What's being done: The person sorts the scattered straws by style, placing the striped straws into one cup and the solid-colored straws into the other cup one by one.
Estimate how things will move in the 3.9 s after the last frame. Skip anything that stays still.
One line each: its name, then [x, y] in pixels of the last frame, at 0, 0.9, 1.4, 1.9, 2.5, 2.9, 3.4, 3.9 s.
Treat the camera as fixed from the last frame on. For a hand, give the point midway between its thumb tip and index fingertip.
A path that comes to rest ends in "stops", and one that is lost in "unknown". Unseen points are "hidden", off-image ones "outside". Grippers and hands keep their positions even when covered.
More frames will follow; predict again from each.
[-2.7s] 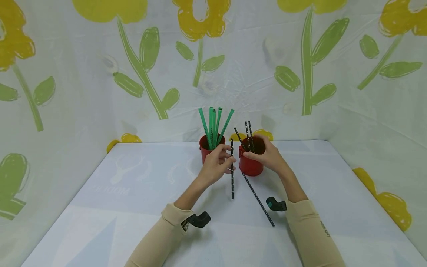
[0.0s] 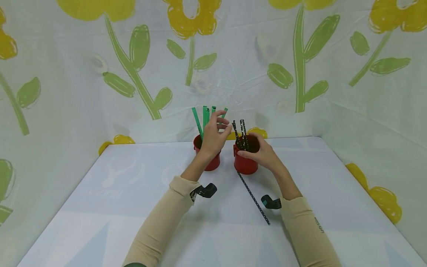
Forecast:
black patterned straw: [253, 197] [253, 197] [253, 197] [253, 197] [253, 197] [253, 197] [250, 199] [245, 202]
left hand: [228, 118] [229, 137] [231, 144] [237, 161] [244, 182] [252, 191] [249, 193] [244, 192]

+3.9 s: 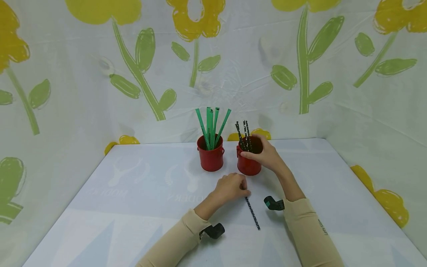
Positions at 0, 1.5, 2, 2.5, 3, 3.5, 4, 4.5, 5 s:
black patterned straw: [248, 202] [233, 200] [229, 198] [226, 197] [224, 191] [225, 183] [228, 170] [232, 152] [240, 119]
left hand: [247, 193] [237, 187] [236, 191] [236, 188] [232, 183] [231, 175] [231, 163] [231, 145] [239, 115]

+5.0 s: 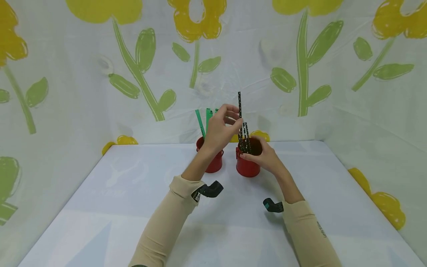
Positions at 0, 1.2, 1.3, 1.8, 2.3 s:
black patterned straw: [240, 121] [246, 140] hidden hidden hidden
left hand: [240, 116] [242, 124] [240, 124] [231, 140] unknown

